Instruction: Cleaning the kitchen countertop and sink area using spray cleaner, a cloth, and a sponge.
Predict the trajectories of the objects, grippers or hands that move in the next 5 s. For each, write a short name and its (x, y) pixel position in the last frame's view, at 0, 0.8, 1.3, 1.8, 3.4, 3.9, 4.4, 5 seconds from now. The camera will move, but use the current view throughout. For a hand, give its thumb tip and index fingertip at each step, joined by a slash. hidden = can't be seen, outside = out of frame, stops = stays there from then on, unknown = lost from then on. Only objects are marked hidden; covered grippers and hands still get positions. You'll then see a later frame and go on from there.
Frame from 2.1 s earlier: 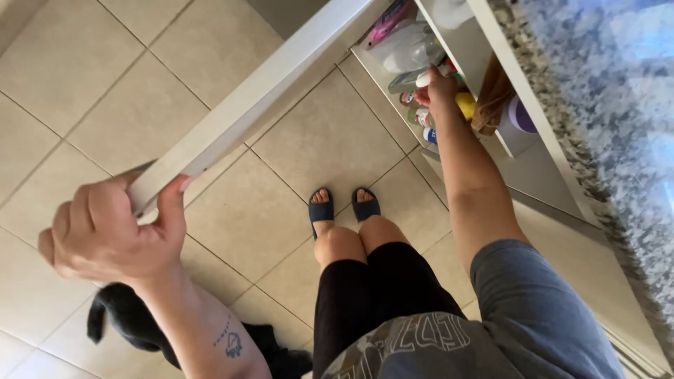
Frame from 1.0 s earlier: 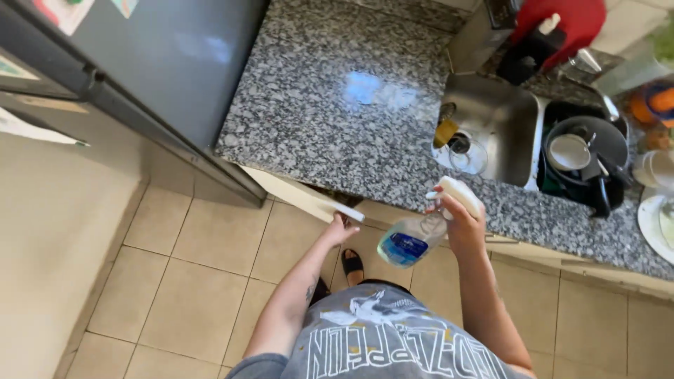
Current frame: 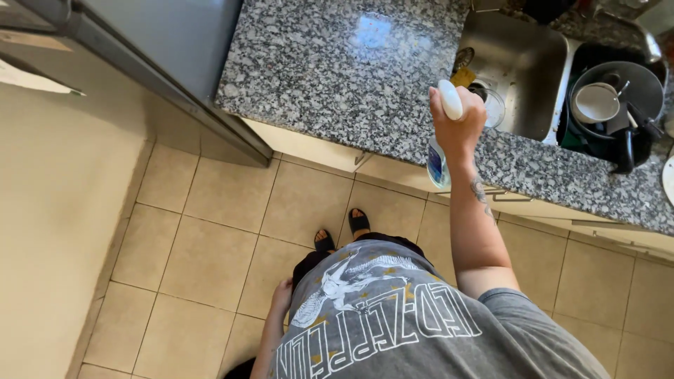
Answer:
spray bottle of blue cleaner: (442, 137) (433, 171) (446, 139) (422, 177) outside outside outside outside
left hand: (298, 281)/(301, 276) (300, 281)/(299, 282) (293, 283)/(294, 285) (297, 292)/(298, 291) outside unknown
right hand: (432, 89)/(444, 109) (405, 145)/(420, 149) (435, 97)/(449, 97) (404, 150)/(415, 158) outside outside outside outside

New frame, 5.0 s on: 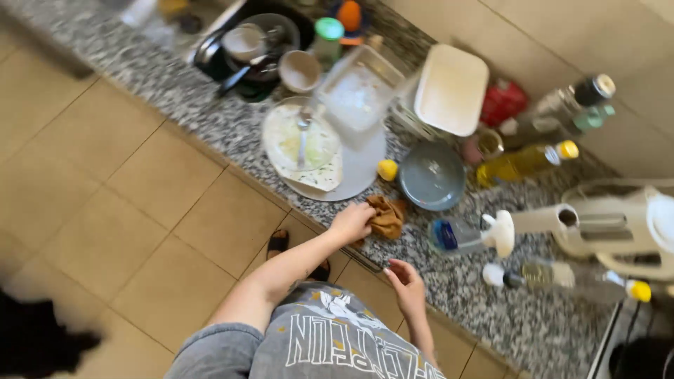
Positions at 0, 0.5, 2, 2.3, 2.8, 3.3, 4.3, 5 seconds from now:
orange-brown cleaning cloth: (386, 217) (284, 198) outside outside outside outside outside outside
left hand: (369, 227)/(373, 217) (258, 226)/(256, 207) outside outside outside outside outside outside
right hand: (385, 272)/(390, 261) (281, 204)/(280, 188) outside outside outside outside outside outside

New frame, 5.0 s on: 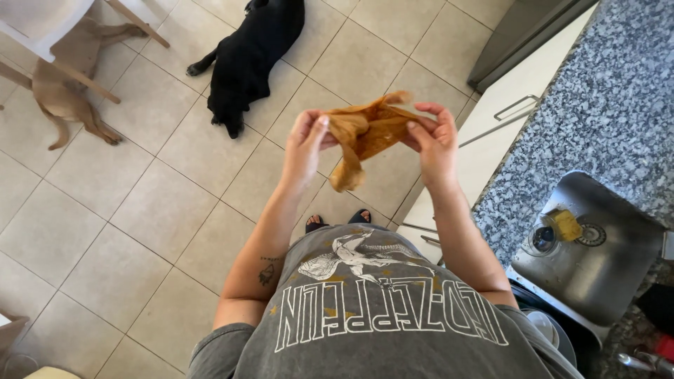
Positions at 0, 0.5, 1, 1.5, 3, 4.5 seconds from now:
orange-brown cleaning cloth: (363, 132) (357, 132) (366, 133) (363, 164) (562, 133) outside
left hand: (324, 118)/(330, 116) (274, 99)/(274, 95) (304, 136)/(298, 124) (338, 156)/(310, 139) (482, 31)/(480, 37) outside
right hand: (409, 122)/(418, 104) (429, 120)/(428, 108) (427, 123)/(426, 114) (402, 153)/(422, 131) (530, 120)/(544, 108) outside

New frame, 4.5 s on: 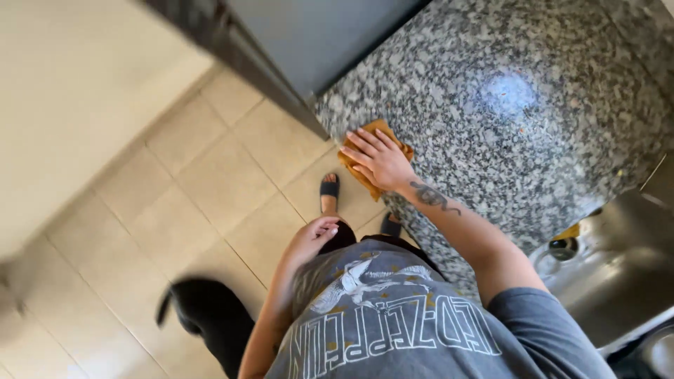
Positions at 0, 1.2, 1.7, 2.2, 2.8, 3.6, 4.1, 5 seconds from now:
orange-brown cleaning cloth: (376, 155) (635, 112) (416, 106) (582, 161) (384, 117) (456, 206) outside (595, 198)
left hand: (337, 230)/(339, 219) (339, 155)/(340, 155) (349, 164)/(347, 165) (350, 165)/(349, 166) (313, 181)/(316, 179) (342, 177)/(345, 176) (357, 179)/(355, 181) (350, 179)/(350, 176)
right hand: (351, 166)/(341, 149) (639, 94)/(652, 72) (392, 112)/(386, 84) (594, 152)/(614, 137) (361, 124)/(352, 100) (447, 209)/(441, 177) (512, 8)/outside (604, 179)/(632, 192)

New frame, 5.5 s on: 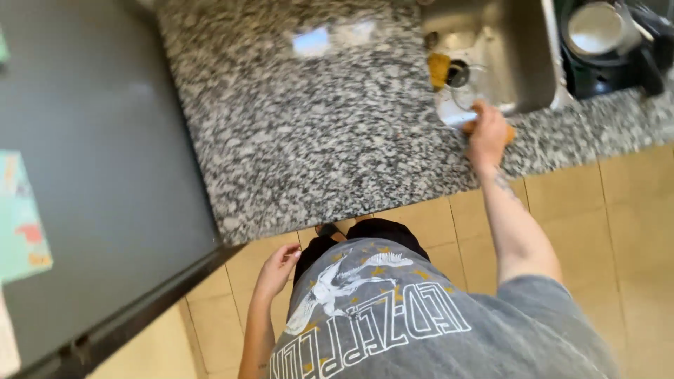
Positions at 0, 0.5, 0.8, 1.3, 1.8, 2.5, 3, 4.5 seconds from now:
orange-brown cleaning cloth: (489, 131) (317, 188) (233, 121) outside outside (181, 9) outside (336, 197)
left hand: (300, 255)/(299, 246) (298, 284)/(295, 276) (304, 260)/(306, 255) (313, 242)/(315, 242) (301, 245)/(303, 244) (294, 247)/(297, 248) (292, 254)/(295, 252) (359, 326)/(356, 317)
right hand: (472, 118)/(469, 109) (310, 211)/(292, 202) (229, 142)/(206, 129) outside outside (154, 27)/(132, 9) outside (326, 229)/(311, 209)

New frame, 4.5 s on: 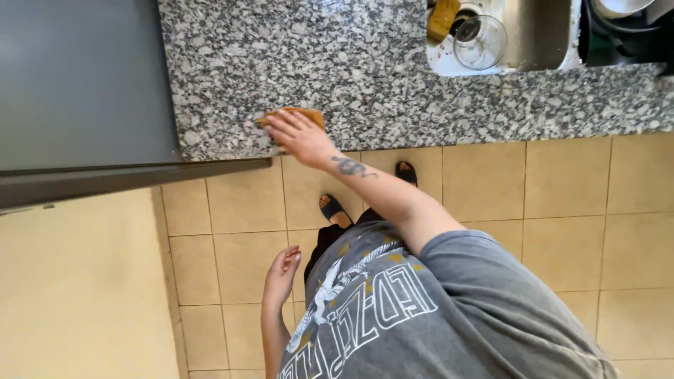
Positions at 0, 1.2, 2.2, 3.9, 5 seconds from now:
orange-brown cleaning cloth: (295, 118) (390, 121) (154, 82) (55, 136) (115, 116)
left hand: (298, 256)/(299, 249) (377, 234)/(370, 226) (219, 232)/(226, 230) (198, 217)/(207, 219) (196, 256)/(204, 250)
right hand: (279, 150)/(266, 125) (390, 154)/(371, 138) (158, 92)/(139, 97) (75, 172)/(31, 142) (105, 79)/(109, 86)

